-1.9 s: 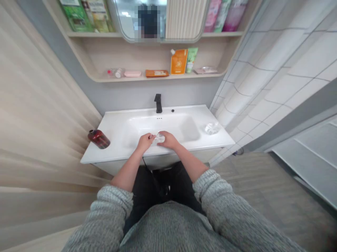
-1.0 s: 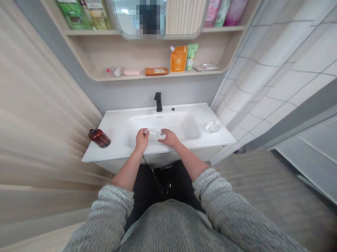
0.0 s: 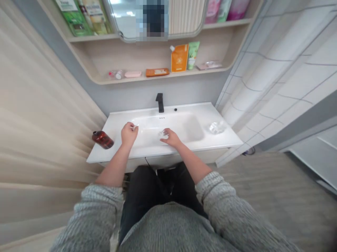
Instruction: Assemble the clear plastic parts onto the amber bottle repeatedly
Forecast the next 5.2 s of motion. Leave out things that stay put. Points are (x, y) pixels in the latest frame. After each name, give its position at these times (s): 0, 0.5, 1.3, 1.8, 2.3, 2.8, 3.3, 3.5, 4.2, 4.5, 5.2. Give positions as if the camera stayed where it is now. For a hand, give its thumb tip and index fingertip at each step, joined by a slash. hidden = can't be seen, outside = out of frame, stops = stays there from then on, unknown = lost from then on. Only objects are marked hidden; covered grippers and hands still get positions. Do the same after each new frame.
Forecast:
amber plastic bottle: (103, 140) (103, 140) (103, 140) (103, 140) (105, 136) (146, 129) (151, 132) stops
clear plastic pump cap: (135, 127) (122, 129) (119, 129) (118, 132) stops
left hand: (137, 128)/(135, 128) (126, 134)/(126, 134) (129, 134)/(128, 133) (106, 136)/(84, 135) (114, 134)/(99, 133) (151, 133)/(144, 123) (154, 136)/(150, 125) (153, 136)/(149, 126) (152, 136)/(153, 127) stops

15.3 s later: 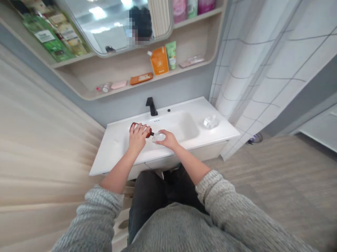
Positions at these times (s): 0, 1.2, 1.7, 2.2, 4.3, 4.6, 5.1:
amber plastic bottle: (141, 130) (142, 126) (142, 126) (143, 125) hidden (99, 153) (99, 153)

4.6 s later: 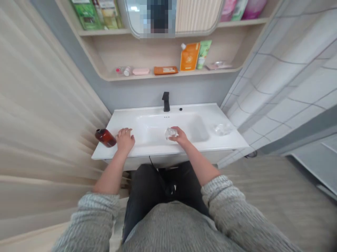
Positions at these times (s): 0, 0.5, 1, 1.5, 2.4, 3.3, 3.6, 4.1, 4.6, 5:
clear plastic pump cap: (123, 129) (123, 129) (127, 131) (157, 132) (166, 130) (168, 133) (169, 132) (170, 133) stops
left hand: (131, 136)/(131, 131) (129, 135)/(129, 129) (130, 134)/(130, 132) (154, 131)/(155, 130) (169, 127)/(166, 127) (169, 131)/(169, 132) (169, 134)/(168, 133) (170, 137)/(173, 132) stops

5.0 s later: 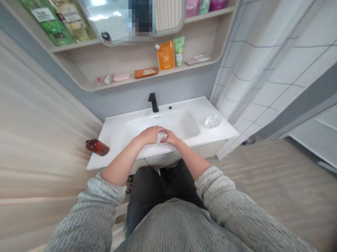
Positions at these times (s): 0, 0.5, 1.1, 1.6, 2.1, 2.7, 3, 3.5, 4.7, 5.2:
amber plastic bottle: (98, 147) (98, 147) (98, 147) (98, 147) (98, 147) (98, 147) (98, 147) (98, 147) (97, 146) (139, 137)
small clear plastic bottle: (162, 137) (162, 137) (161, 138) (161, 137) (162, 135) (183, 127) (215, 128) (221, 128) (217, 126) (217, 126)
clear plastic pump cap: (160, 135) (160, 134) (158, 138) (158, 136) (158, 133) (183, 123) (216, 125) (222, 125) (219, 123) (219, 123)
left hand: (160, 138)/(163, 132) (161, 135)/(161, 133) (161, 135)/(157, 139) (159, 136)/(157, 135) (154, 131)/(153, 130) (149, 143)/(148, 144) (149, 143)/(148, 144) (148, 144)/(147, 144) (106, 144)/(85, 142) (144, 140)/(136, 132)
right hand: (160, 142)/(158, 132) (161, 141)/(158, 132) (160, 143)/(158, 133) (160, 143)/(158, 133) (160, 139)/(160, 130) (180, 129)/(186, 123) (210, 128)/(220, 123) (215, 127)/(225, 124) (169, 136)/(168, 137) (169, 136)/(169, 136)

